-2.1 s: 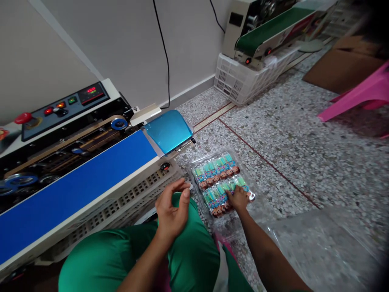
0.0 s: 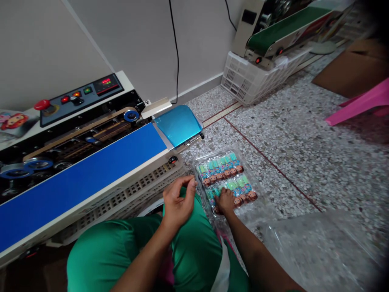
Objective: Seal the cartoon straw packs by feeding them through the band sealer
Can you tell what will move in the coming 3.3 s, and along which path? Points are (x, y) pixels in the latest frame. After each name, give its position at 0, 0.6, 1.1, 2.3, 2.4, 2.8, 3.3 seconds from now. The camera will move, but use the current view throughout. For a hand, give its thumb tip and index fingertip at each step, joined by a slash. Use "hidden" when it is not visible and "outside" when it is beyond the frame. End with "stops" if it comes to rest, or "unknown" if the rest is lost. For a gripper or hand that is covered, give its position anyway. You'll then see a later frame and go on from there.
bunch of cartoon straw packs: (214, 199) (214, 199) (214, 199) (212, 200) (212, 200) (212, 199) (219, 208)
right hand: (216, 196)/(223, 191) (226, 191)/(230, 189) unknown

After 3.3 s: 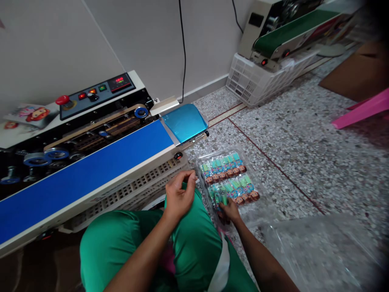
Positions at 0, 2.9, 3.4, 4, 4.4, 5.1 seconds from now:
bunch of cartoon straw packs: (221, 204) (32, 143) (45, 141) (38, 142) (38, 144) (43, 144)
cartoon straw pack: hidden (125, 107) (157, 124) (95, 150) (29, 177) (29, 177)
cartoon straw pack: hidden hidden hidden hidden (147, 117) (126, 141)
left hand: (195, 177)/(196, 175) (110, 145)/(112, 143) (110, 145)/(111, 143) (113, 147)/(114, 143) (114, 147)/(117, 146) (116, 147)/(117, 145)
right hand: (220, 202)/(223, 201) (142, 103)/(143, 105) (163, 114)/(166, 119) (107, 128)/(105, 121) (146, 105)/(150, 102) (117, 121)/(120, 117)

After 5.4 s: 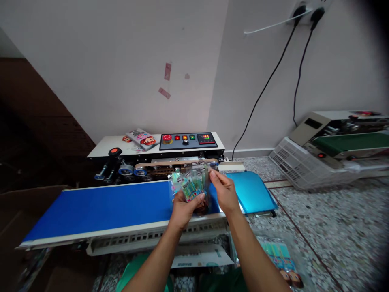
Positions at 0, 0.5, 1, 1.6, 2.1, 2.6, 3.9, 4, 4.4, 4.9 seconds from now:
cartoon straw pack: hidden (232, 181) (209, 190) (209, 190) (209, 190) hidden hidden hidden hidden hidden
cartoon straw pack: hidden hidden hidden (227, 180) (219, 181) (174, 187) hidden hidden hidden hidden
cartoon straw pack: hidden hidden hidden hidden hidden hidden (199, 184) (206, 182) (232, 183) hidden
left hand: (204, 195)/(199, 190) (204, 193)/(202, 193) (202, 194)/(198, 191) (201, 194)/(198, 190) (202, 194)/(199, 191) (202, 193)/(198, 187) (199, 190)/(195, 184) (198, 190)/(195, 184) (198, 190)/(195, 188) (197, 189)/(194, 184)
right hand: (212, 174)/(207, 168) (238, 168)/(236, 169) (213, 169)/(208, 166) (237, 163)/(231, 164) (224, 166)/(225, 165) (210, 170)/(204, 171) (209, 174)/(205, 170) (218, 170)/(213, 166) (236, 168)/(235, 170) (207, 174)/(203, 171)

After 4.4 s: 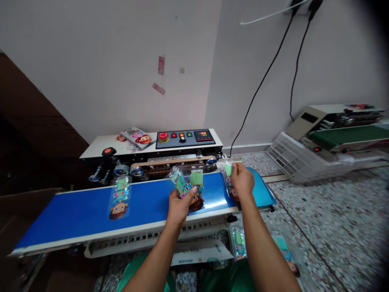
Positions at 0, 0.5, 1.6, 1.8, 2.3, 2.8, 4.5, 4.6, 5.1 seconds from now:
bunch of cartoon straw packs: (188, 187) (187, 187) (189, 186) (188, 187) (192, 188) (197, 189) hidden hidden hidden
cartoon straw pack: (230, 180) hidden (75, 205) (75, 205) hidden hidden hidden hidden hidden
cartoon straw pack: hidden (195, 183) (207, 199) (207, 199) (207, 199) (207, 199) hidden hidden hidden
cartoon straw pack: hidden hidden hidden (205, 183) (231, 181) (207, 193) hidden hidden hidden
left hand: (196, 188)/(193, 187) (195, 187)/(192, 183) (201, 190)/(196, 184) (199, 188)/(195, 181) (202, 189)/(197, 184) (203, 190)/(205, 189) outside/(284, 275) outside/(287, 279) outside/(302, 285)
right hand: (235, 165)/(233, 167) (206, 172)/(201, 169) (201, 178)/(195, 177) (210, 172)/(205, 172) (233, 167)/(230, 171) (209, 173)/(203, 175) unknown

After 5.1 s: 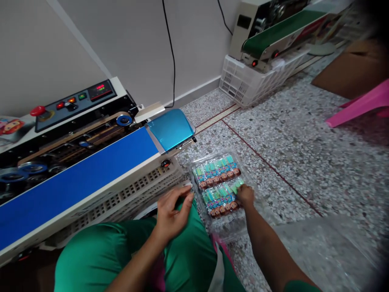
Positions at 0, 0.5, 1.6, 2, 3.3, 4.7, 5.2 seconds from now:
bunch of cartoon straw packs: (238, 191) (239, 193) (239, 204) (249, 211) outside outside outside
cartoon straw pack: hidden hidden hidden hidden hidden (138, 136) (84, 162)
left hand: (190, 198)/(192, 190) (195, 195)/(197, 188) (194, 197)/(197, 191) (190, 202)/(194, 196) (83, 170)/(88, 158) (86, 168)/(90, 159) (85, 168)/(90, 158)
right hand: (240, 188)/(241, 188) (234, 189)/(243, 191) (235, 199)/(240, 200) (244, 198)/(249, 200) (76, 146)/(75, 137) (132, 126)/(143, 130) (74, 144)/(80, 147)

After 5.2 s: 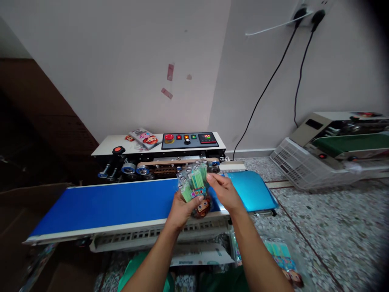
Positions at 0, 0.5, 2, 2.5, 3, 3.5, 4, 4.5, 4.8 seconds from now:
cartoon straw pack: (191, 186) (139, 192) hidden hidden hidden hidden hidden hidden hidden
cartoon straw pack: hidden (229, 169) (155, 191) (155, 191) hidden hidden hidden hidden hidden
cartoon straw pack: hidden hidden (229, 178) (221, 178) (183, 185) (132, 193) (132, 193) hidden hidden
cartoon straw pack: hidden hidden hidden hidden (217, 174) (225, 178) (189, 184) (139, 191) (139, 191)
cartoon straw pack: hidden hidden hidden hidden hidden hidden (201, 186) (234, 184) (220, 179)
right hand: (209, 177)/(202, 176) (239, 170)/(229, 166) (236, 169)/(230, 170) (229, 172)/(228, 171) (228, 170)/(221, 169) (231, 172)/(231, 175) (208, 178)/(203, 176) (241, 172)/(239, 172) (228, 170)/(227, 169)

